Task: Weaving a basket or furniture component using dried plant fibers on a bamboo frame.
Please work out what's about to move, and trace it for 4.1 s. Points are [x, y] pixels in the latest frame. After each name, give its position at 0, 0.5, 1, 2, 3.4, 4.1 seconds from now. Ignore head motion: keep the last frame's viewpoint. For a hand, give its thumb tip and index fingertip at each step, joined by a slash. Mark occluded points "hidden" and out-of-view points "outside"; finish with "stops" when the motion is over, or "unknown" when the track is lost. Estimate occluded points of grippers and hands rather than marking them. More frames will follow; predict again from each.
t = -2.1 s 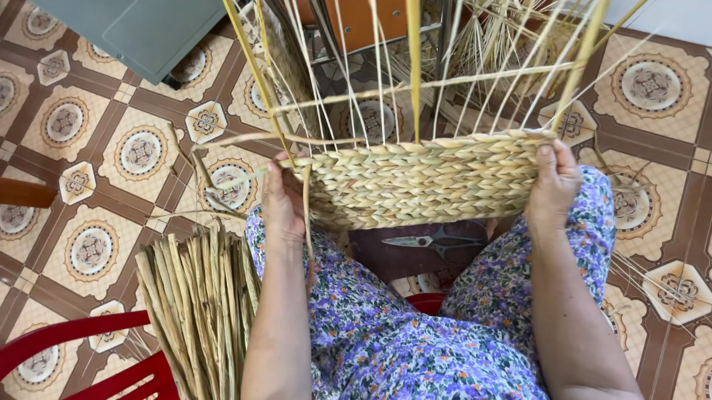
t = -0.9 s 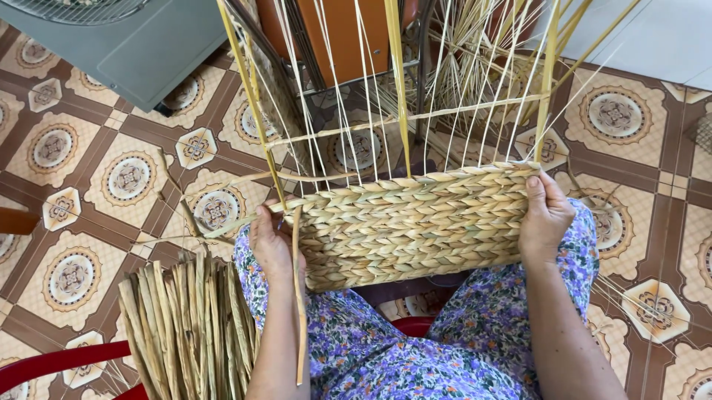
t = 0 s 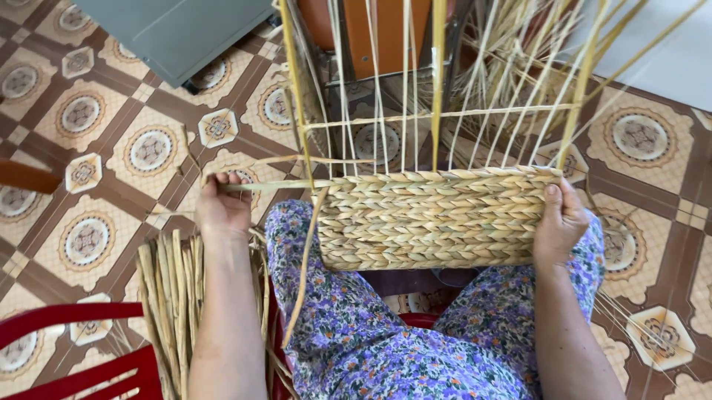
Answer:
left hand: [204, 180]/[216, 178] [229, 213]/[219, 230] [339, 231]/[301, 214] [313, 186]/[316, 181] [315, 182]/[313, 164] [327, 162]/[330, 164]
right hand: [553, 186]/[559, 174] [569, 187]/[579, 171] [297, 184]/[295, 179] [282, 177]/[282, 174] [340, 214]/[337, 215] [352, 173]/[350, 174]

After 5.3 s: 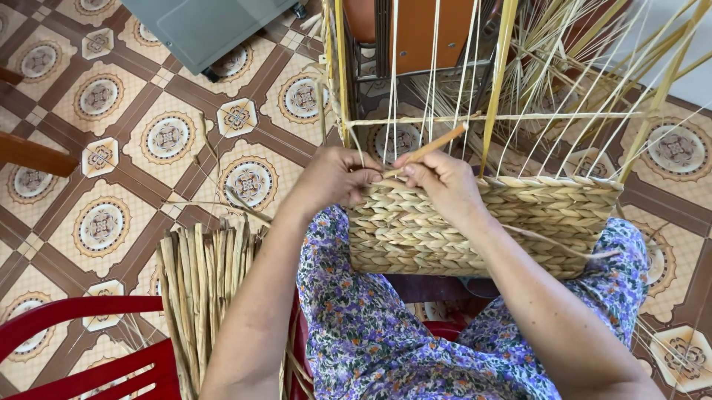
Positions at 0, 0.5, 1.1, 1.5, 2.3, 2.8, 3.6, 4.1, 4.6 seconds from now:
long dried fiber strand: hidden hidden hidden [235, 304] [392, 243] [402, 82] [532, 188] [543, 197] [497, 227]
left hand: [377, 175]/[380, 178] [379, 165]/[384, 175] [297, 157]/[302, 147] [272, 265]/[240, 277] [392, 211]/[396, 205] [380, 177]/[378, 171] [383, 164]/[375, 159] [391, 172]/[387, 171] [399, 168]/[400, 172]
right hand: [408, 171]/[398, 165] [378, 182]/[380, 166] [423, 185]/[440, 184] [422, 187]/[438, 183] [460, 197]/[448, 194] unknown

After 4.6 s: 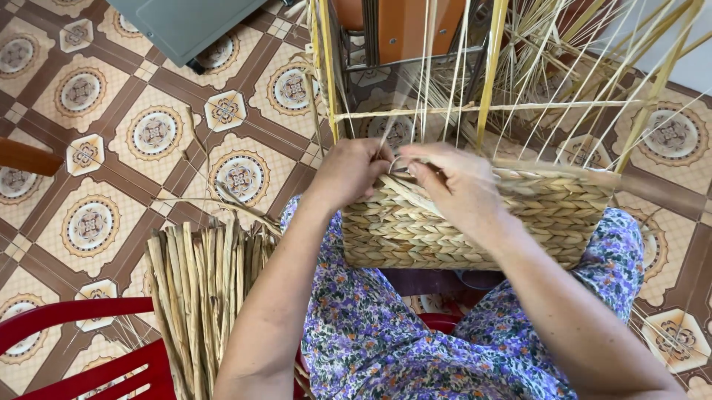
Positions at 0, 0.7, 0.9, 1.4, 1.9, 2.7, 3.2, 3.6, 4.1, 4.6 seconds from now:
long dried fiber strand: [489, 222] [492, 212] [511, 203] [515, 207] [533, 164] [535, 206] [553, 191] [541, 210] [522, 222] [516, 210]
left hand: [390, 164]/[391, 168] [389, 157]/[376, 138] [388, 153]/[388, 150] [396, 168]/[389, 165] [406, 167]/[408, 169] [409, 162]/[404, 146] [413, 170]/[417, 169] [417, 165]/[414, 164] [420, 171]/[424, 168] [409, 168]/[403, 153]
right hand: [417, 170]/[405, 150] [433, 192]/[454, 176] [426, 194]/[431, 182] [424, 188]/[418, 181] [447, 171]/[434, 168] [444, 180]/[450, 175] [450, 182]/[452, 176] [431, 162]/[432, 151] [456, 169]/[460, 147] [459, 189]/[475, 169]

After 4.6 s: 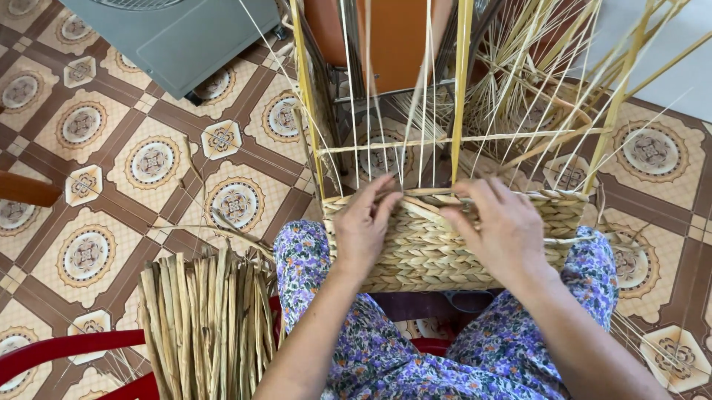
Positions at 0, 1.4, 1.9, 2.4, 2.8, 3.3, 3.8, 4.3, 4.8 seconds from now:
long dried fiber strand: [501, 231] [268, 241] [458, 157] [426, 76] [428, 78] [423, 76] [367, 92] [422, 104] [351, 144]
left hand: [397, 194]/[391, 180] [425, 196]/[433, 193] [424, 184]/[428, 184] [425, 182]/[428, 187] [426, 181]/[428, 186] [425, 182]/[429, 185] [414, 183]/[413, 172] [428, 186]/[424, 182] [433, 190]/[427, 191]
right hand: [445, 213]/[460, 192] [450, 200]/[457, 180] [449, 199]/[462, 199] [450, 202]/[458, 199] [455, 203]/[459, 200] [453, 201]/[455, 199] [456, 202]/[457, 197] [453, 242]/[458, 231] [460, 207]/[453, 195]

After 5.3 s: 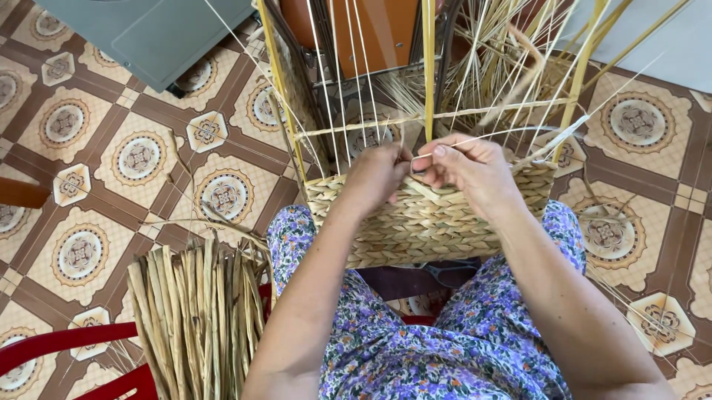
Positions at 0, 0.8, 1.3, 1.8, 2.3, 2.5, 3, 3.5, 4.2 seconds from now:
long dried fiber strand: [389, 100] [488, 171] [523, 142] [453, 276] [490, 197] [486, 194] [482, 213] [482, 205] [469, 196]
left hand: [409, 164]/[407, 167] [406, 166]/[404, 150] [420, 169]/[415, 169] [415, 163]/[412, 168] [424, 167]/[426, 176] [427, 170]/[425, 171] [419, 166]/[422, 165] [406, 180]/[414, 163] [437, 170]/[438, 172]
right hand: [439, 146]/[429, 145] [426, 196]/[434, 182] [452, 171]/[457, 164] [429, 149]/[433, 136] [432, 160]/[432, 146] [468, 150]/[458, 143] [531, 199]/[531, 186] [583, 184]/[557, 183] [459, 165]/[454, 163]

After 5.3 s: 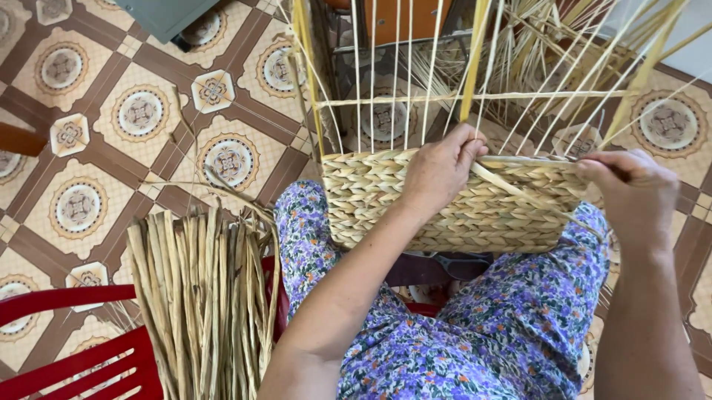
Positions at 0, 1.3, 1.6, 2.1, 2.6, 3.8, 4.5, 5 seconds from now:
long dried fiber strand: [528, 198] [534, 198] [535, 196] [538, 190] [545, 190] [532, 196] hidden hidden
long dried fiber strand: hidden [199, 290] [231, 288] [347, 270] [345, 259] [562, 209] [384, 255] [458, 214]
left hand: [480, 143]/[481, 148] [200, 250]/[196, 253] [235, 215]/[241, 216] [436, 203]/[437, 193] [441, 187]/[439, 182] [461, 178]/[461, 168] [463, 166]/[462, 164] [467, 148]/[462, 145]
right hand: [584, 166]/[588, 160] [504, 180]/[505, 161] [505, 178]/[504, 157] [508, 174]/[508, 152] [507, 171]/[508, 150] [670, 175]/[656, 176] [493, 162]/[494, 153] [479, 157]/[488, 151]

